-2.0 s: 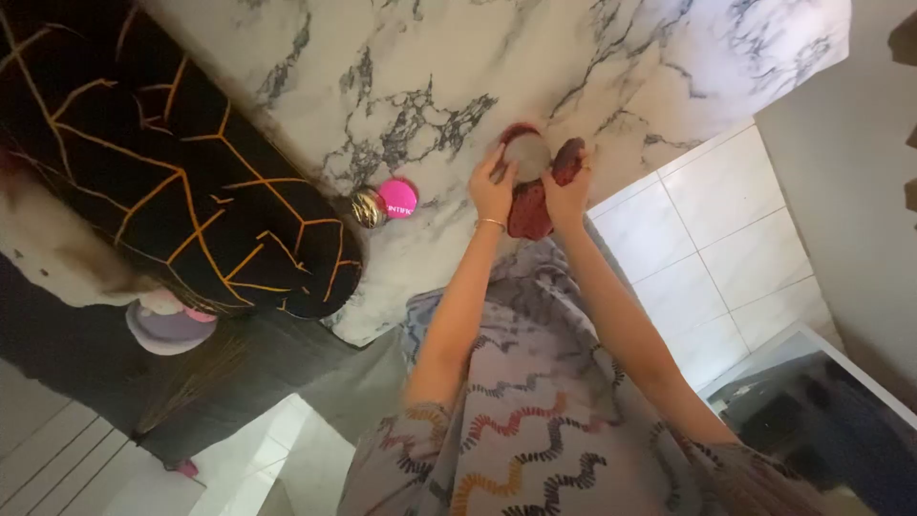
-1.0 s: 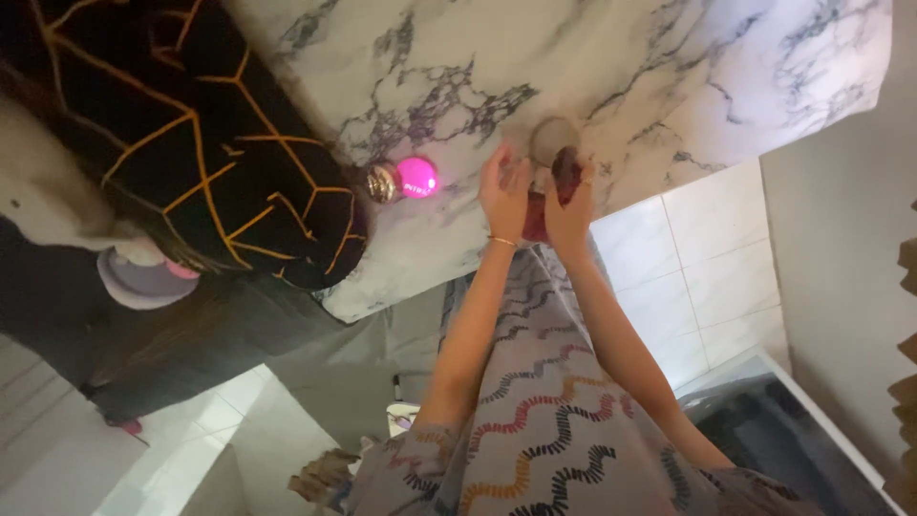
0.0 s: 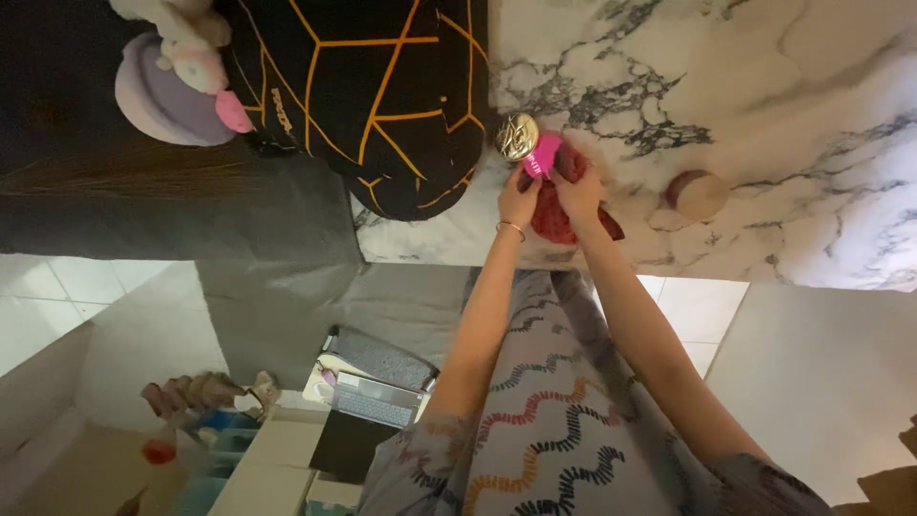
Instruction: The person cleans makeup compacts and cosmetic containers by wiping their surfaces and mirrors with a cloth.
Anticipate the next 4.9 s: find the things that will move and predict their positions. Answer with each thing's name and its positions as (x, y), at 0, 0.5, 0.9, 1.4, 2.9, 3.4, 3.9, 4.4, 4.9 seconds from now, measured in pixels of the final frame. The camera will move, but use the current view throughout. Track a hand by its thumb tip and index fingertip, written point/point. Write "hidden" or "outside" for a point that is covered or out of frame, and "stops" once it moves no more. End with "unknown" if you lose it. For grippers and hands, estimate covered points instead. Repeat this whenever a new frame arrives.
pink makeup compact with mirror: (542, 156) (555, 198) (630, 412) hidden (664, 449) hidden hidden hidden hidden
dark red cloth: (563, 204) (569, 229) (647, 299) outside outside outside outside outside outside
left hand: (540, 175)/(523, 162) (519, 184)/(536, 173) (518, 220)/(615, 182) (704, 507)/(747, 382) (620, 263)/(674, 213) outside outside outside outside
right hand: (550, 167)/(568, 150) (573, 195)/(582, 183) (636, 271)/(678, 221) outside outside outside outside outside outside

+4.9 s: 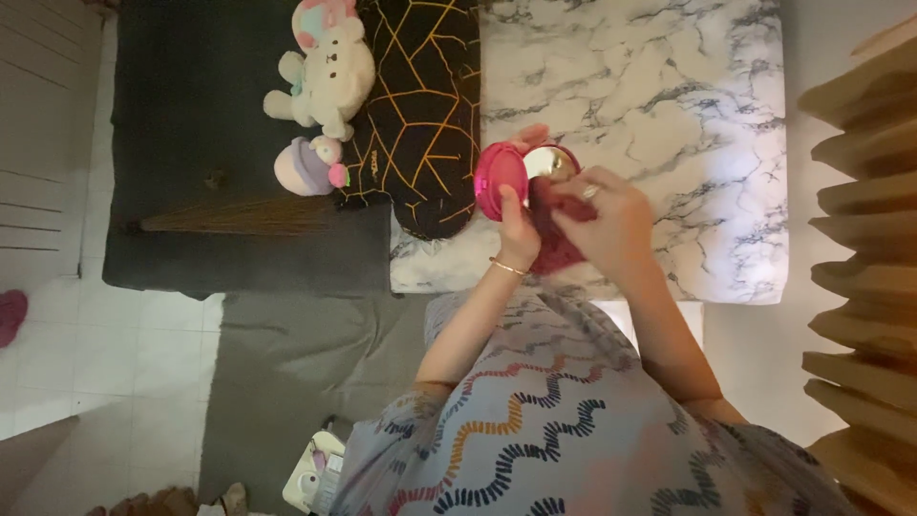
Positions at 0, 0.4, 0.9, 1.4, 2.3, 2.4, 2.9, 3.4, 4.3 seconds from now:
dark red cloth: (559, 219) (556, 206) (555, 210) (560, 227) (563, 214) (564, 214) (574, 215) (579, 218) (570, 207)
left hand: (505, 189)/(531, 146) (505, 192)/(528, 146) (504, 187)/(523, 140) (511, 185)/(530, 139) (521, 199)/(533, 151) (515, 196)/(528, 147) (517, 186)/(524, 146) (520, 186)/(532, 148) (551, 191)/(544, 151)
right hand: (555, 214)/(556, 189) (542, 209)/(541, 185) (546, 206)/(547, 184) (555, 200)/(559, 182) (554, 232)/(543, 215) (583, 221)/(557, 196) (602, 227)/(561, 190) (606, 218)/(568, 185) (564, 221)/(561, 201)

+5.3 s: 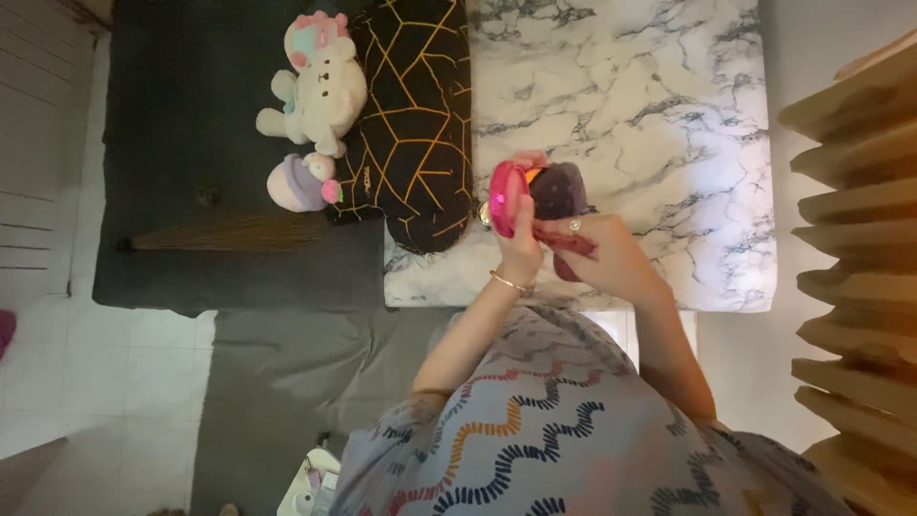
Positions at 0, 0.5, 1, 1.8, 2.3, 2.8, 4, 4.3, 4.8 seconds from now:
dark red cloth: (560, 212) (551, 213) (549, 208) (552, 237) (543, 208) (540, 241) (557, 199) (572, 238) (578, 236)
left hand: (525, 195)/(533, 165) (517, 194)/(526, 165) (512, 198)/(525, 166) (489, 204)/(512, 167) (501, 207)/(518, 164) (490, 200)/(516, 159) (514, 211)/(530, 169) stops
right hand: (564, 251)/(537, 228) (557, 250)/(531, 216) (566, 247)/(532, 205) (561, 240)/(544, 201) (560, 211)/(542, 170) (548, 229)/(540, 205) (560, 229)/(541, 181) (597, 226)/(570, 176) (598, 233)/(602, 226)

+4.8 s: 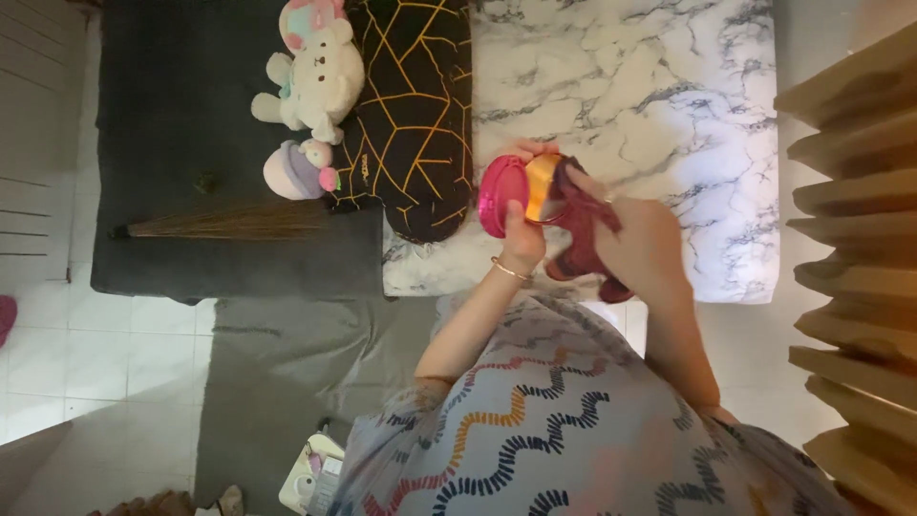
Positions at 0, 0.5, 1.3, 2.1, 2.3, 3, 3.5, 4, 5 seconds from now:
dark red cloth: (582, 228) (575, 237) (606, 167) (579, 183) (579, 210) (580, 182) (571, 183) (572, 183) (562, 184)
left hand: (512, 203)/(532, 159) (516, 203)/(541, 160) (514, 199)/(540, 161) (507, 193)/(535, 155) (526, 192)/(546, 154) (535, 189)/(547, 148) (540, 191)/(550, 151) (544, 185)/(553, 150) (526, 184)/(544, 146)
right hand: (603, 225)/(607, 217) (592, 219)/(569, 162) (620, 192)/(646, 156) (559, 251)/(556, 224) (578, 219)/(574, 199) (558, 229)/(551, 191) (559, 231)/(552, 197) (559, 231)/(555, 199) (552, 232)/(548, 196)

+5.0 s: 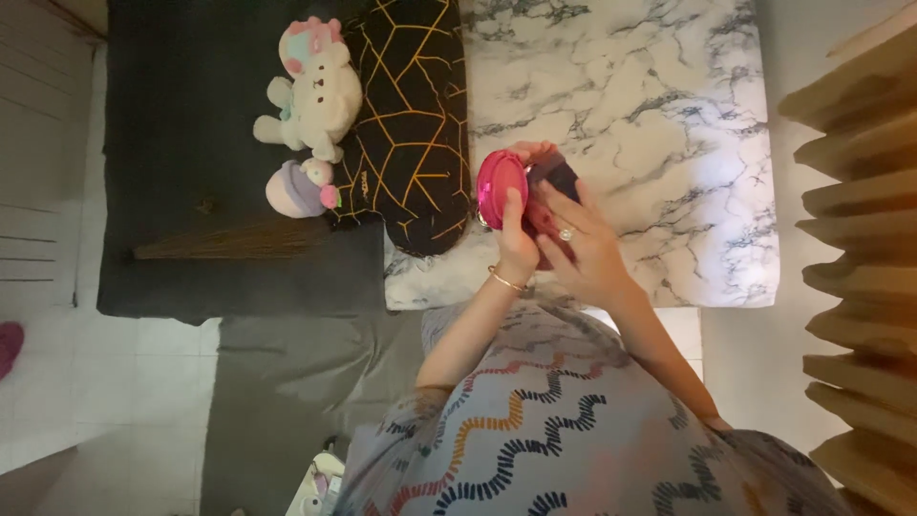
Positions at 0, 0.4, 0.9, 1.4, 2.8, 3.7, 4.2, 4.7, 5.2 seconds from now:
pink makeup compact with mirror: (512, 189) (516, 189) (522, 190) (521, 193) (513, 211) (516, 201) (521, 205) (521, 199) (514, 195)
dark red cloth: (550, 191) (552, 190) (559, 190) (559, 196) (567, 227) (556, 226) (564, 225) (577, 211) (607, 147)
left hand: (515, 191)/(532, 155) (525, 192)/(535, 157) (529, 192)/(540, 156) (527, 198)/(542, 157) (502, 234)/(514, 179) (494, 218)/(520, 177) (499, 213)/(529, 175) (508, 208)/(525, 166) (507, 200)/(510, 166)
right hand: (542, 237)/(537, 202) (548, 224)/(545, 192) (549, 230)/(544, 196) (547, 230)/(544, 198) (591, 194)/(582, 173) (531, 215)/(561, 158) (539, 229)/(561, 165) (561, 185)/(586, 153) (668, 130)/(685, 119)

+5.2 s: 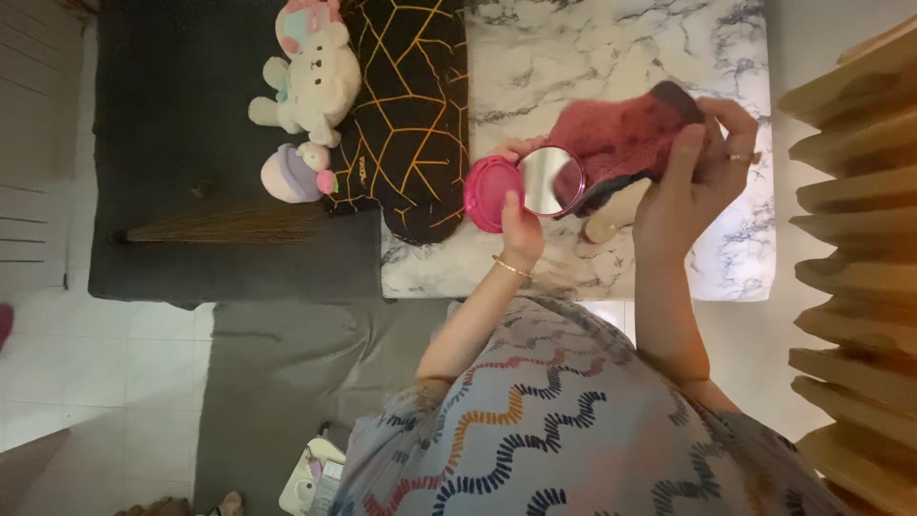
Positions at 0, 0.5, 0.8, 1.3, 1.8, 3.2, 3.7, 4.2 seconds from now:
pink makeup compact with mirror: (521, 188) (493, 182) (503, 184) (526, 190) (534, 187) stops
dark red cloth: (622, 140) (547, 193) (557, 198) (561, 223) (569, 229) (564, 210) (568, 198) (587, 182)
left hand: (515, 192)/(518, 157) (496, 173)/(540, 155) (507, 180)/(551, 163) (510, 182)/(537, 156) (537, 186)/(557, 160) (549, 197)/(552, 164) (557, 200)/(559, 165) (564, 201)/(561, 162)
right hand: (687, 123)/(704, 113) (575, 177)/(578, 165) (573, 222)/(564, 184) (564, 233)/(565, 199) (570, 230)/(563, 186) (564, 217)/(567, 192) (570, 208)/(572, 186) (591, 197)/(589, 168)

